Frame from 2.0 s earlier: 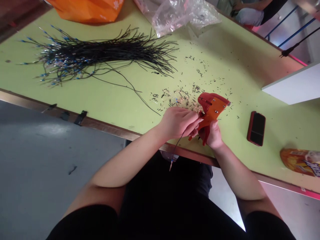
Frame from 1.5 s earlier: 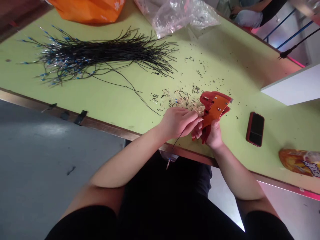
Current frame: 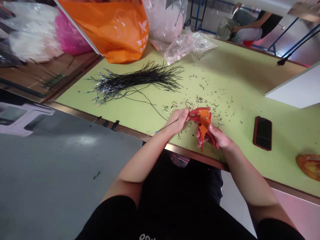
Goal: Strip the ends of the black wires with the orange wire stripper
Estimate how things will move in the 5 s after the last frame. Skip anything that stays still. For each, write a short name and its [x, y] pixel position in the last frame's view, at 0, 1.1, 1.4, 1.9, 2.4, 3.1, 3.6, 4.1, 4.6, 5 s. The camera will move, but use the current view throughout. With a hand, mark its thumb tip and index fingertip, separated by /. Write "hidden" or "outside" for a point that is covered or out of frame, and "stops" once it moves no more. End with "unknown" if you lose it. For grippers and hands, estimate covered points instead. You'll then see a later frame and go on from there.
orange wire stripper: [204, 124] [207, 123] [205, 123] [207, 123] [207, 122] [237, 113] [208, 120] stops
black wire with blue tip: [175, 121] [179, 117] [178, 116] [177, 116] [178, 116] [166, 112] [182, 126] [184, 132] stops
left hand: [187, 109]/[185, 122] [193, 111]/[190, 120] [192, 109]/[189, 118] [191, 107]/[188, 118] [192, 108]/[187, 119] [177, 100]/[176, 114] [192, 115]/[187, 124] [196, 121]/[189, 129] [198, 123]/[190, 132] [198, 124]/[192, 131]
right hand: [209, 125]/[198, 137] [210, 124]/[199, 137] [213, 122]/[198, 136] [215, 121]/[199, 136] [215, 121]/[202, 136] [245, 112]/[222, 123] [212, 123]/[195, 126] [210, 123]/[195, 123] [214, 123]/[197, 126] [215, 123]/[195, 128]

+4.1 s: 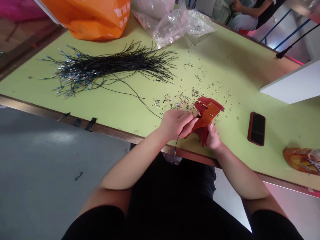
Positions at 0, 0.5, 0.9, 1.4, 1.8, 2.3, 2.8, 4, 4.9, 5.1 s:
orange wire stripper: [206, 117] [208, 117] [208, 117] [208, 118] [208, 117] [207, 117] [213, 115] [206, 122] [246, 115] [222, 114]
black wire with blue tip: [181, 132] [182, 134] [182, 134] [183, 134] [183, 134] [183, 134] [182, 129] [172, 116] [147, 100] [162, 110]
left hand: [195, 119]/[186, 128] [197, 122]/[188, 131] [197, 123]/[190, 131] [198, 124]/[190, 131] [198, 124]/[191, 131] [198, 124]/[192, 131] [196, 121]/[190, 128] [190, 107]/[187, 119] [158, 86]/[162, 103] [173, 95]/[174, 109]
right hand: [210, 121]/[192, 121] [214, 122]/[194, 124] [217, 122]/[193, 126] [217, 122]/[192, 130] [216, 121]/[191, 132] [218, 120]/[194, 134] [226, 118]/[202, 131] [216, 123]/[198, 138] [242, 117]/[222, 124] [217, 117]/[204, 113]

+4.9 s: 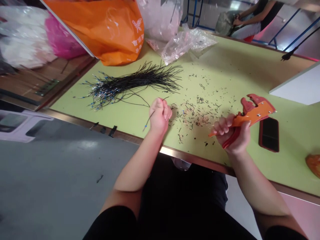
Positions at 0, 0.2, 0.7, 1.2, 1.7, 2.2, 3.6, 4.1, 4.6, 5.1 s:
orange wire stripper: [246, 118] [223, 118] [212, 126] [216, 119] [210, 119] [208, 121] stops
black wire with blue tip: [155, 109] [168, 117] [174, 120] [173, 119] [184, 129] [186, 133] [187, 138] stops
left hand: [163, 98]/[168, 112] [177, 104]/[179, 116] [184, 110]/[186, 117] [183, 108]/[185, 117] [195, 120]/[193, 126] [196, 123]/[193, 128] [201, 126]/[193, 133] [199, 125]/[193, 133] [198, 126]/[193, 133] [201, 129]/[194, 135]
right hand: [242, 120]/[224, 128] [219, 122]/[207, 118] [197, 129]/[197, 120] [202, 125]/[198, 119] [205, 128]/[197, 129] [202, 129]/[195, 133] [215, 124]/[199, 137] [219, 124]/[194, 134] [216, 124]/[195, 130] [216, 124]/[200, 137]

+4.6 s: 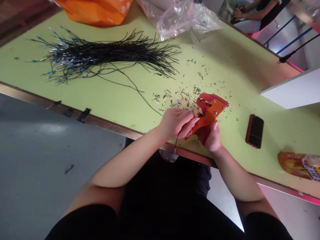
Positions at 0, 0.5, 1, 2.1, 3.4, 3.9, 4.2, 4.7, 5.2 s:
orange wire stripper: [209, 115] [209, 116] [215, 112] [207, 119] [207, 119] [247, 112] [218, 113] [205, 113] [205, 114]
black wire with blue tip: [181, 129] [183, 130] [183, 130] [170, 115] [175, 108] [154, 100] [168, 109] [180, 122] [182, 126]
left hand: [197, 119]/[189, 127] [200, 123]/[190, 129] [200, 123]/[192, 128] [188, 103]/[183, 117] [189, 101]/[182, 115] [158, 78]/[163, 104] [183, 99]/[176, 113] [193, 114]/[186, 123] [196, 118]/[184, 127]
right hand: [216, 119]/[190, 123] [216, 119]/[195, 131] [224, 115]/[200, 127] [230, 121]/[189, 131] [216, 122]/[197, 136] [260, 113]/[227, 119] [227, 118]/[198, 120] [212, 121]/[189, 122] [212, 120]/[190, 122]

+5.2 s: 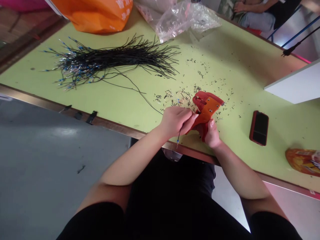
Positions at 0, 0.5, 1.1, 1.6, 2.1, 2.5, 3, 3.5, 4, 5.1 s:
orange wire stripper: [206, 112] [210, 113] [207, 113] [209, 113] [208, 113] [207, 112] [208, 113] [207, 113] [214, 109] [204, 116]
black wire with blue tip: [182, 124] [184, 125] [184, 125] [183, 125] [182, 125] [182, 124] [183, 125] [183, 125] [178, 120] [175, 111]
left hand: [195, 116]/[185, 125] [197, 118]/[187, 126] [198, 118]/[184, 126] [198, 117]/[190, 127] [196, 118]/[189, 126] [196, 116]/[187, 126] [197, 117]/[190, 126] [197, 118]/[189, 126] [193, 111]/[187, 122] [190, 101]/[183, 116]
right hand: [212, 117]/[191, 121] [215, 116]/[193, 125] [213, 116]/[195, 128] [218, 117]/[195, 128] [218, 119]/[188, 127] [216, 117]/[188, 124] [215, 116]/[191, 126] [213, 117]/[193, 127] [223, 112]/[200, 125] [216, 119]/[193, 133]

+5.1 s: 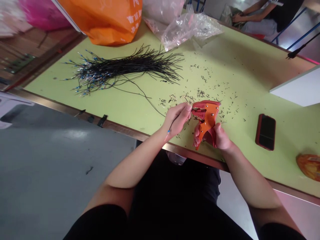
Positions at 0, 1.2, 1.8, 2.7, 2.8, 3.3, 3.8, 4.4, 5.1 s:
orange wire stripper: [207, 120] [227, 118] [215, 116] [212, 115] [213, 115] [212, 116] [213, 115] [209, 120] [206, 120]
black wire with blue tip: [178, 115] [167, 104] [182, 119] [187, 128] [188, 128] [188, 131] [189, 131] [175, 114] [179, 112]
left hand: [194, 106]/[186, 120] [165, 93]/[172, 112] [193, 111]/[187, 121] [199, 122]/[189, 129] [200, 122]/[189, 130] [201, 124]/[190, 131] [202, 126]/[191, 131] [186, 104]/[184, 122] [189, 104]/[184, 120]
right hand: [219, 122]/[197, 136] [241, 119]/[215, 129] [222, 123]/[196, 126] [216, 120]/[195, 125] [217, 120]/[196, 125] [215, 122]/[198, 130] [216, 120]/[200, 132] [225, 122]/[196, 136] [213, 123]/[199, 139]

